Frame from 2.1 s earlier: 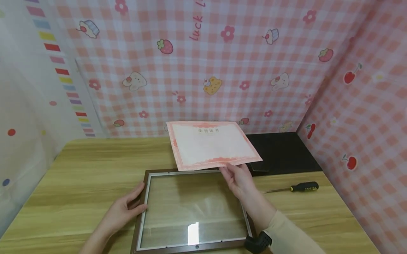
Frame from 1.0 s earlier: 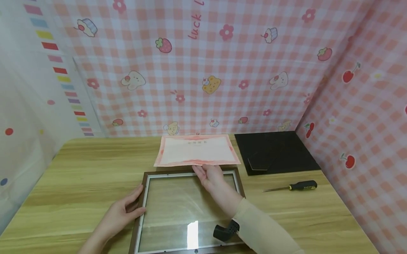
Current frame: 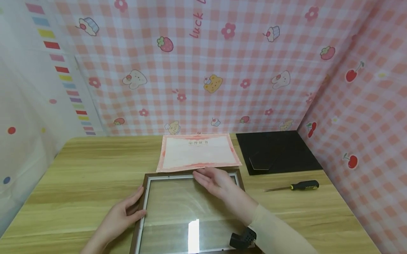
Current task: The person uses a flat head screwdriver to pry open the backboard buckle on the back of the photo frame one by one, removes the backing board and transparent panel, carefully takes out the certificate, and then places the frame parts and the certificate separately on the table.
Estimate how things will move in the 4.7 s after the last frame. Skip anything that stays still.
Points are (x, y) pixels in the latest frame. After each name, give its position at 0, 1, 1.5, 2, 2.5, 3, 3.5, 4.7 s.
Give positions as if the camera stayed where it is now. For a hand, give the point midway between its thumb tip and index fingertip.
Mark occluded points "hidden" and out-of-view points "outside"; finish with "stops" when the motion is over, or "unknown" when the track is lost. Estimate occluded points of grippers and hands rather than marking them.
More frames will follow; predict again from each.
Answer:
left hand: (148, 195) (147, 197) (147, 197) (147, 197) (148, 197) (147, 198) (147, 198) (153, 181)
right hand: (203, 166) (205, 165) (215, 164) (241, 181) (240, 200) (242, 191) stops

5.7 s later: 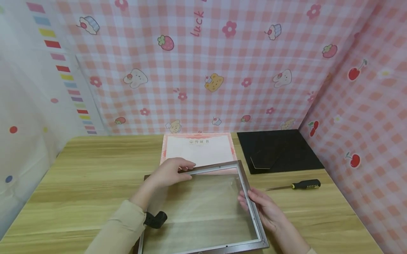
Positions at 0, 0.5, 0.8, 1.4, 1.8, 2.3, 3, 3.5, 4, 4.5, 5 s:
transparent panel: (198, 208) (197, 208) (197, 207) (199, 184) (200, 149) (159, 129) (127, 142) (108, 155) (100, 162) (102, 163) (103, 162)
left hand: (193, 169) (192, 169) (192, 170) (186, 157) (169, 148) (146, 141) (120, 149) (101, 166) (89, 176) (96, 177) unknown

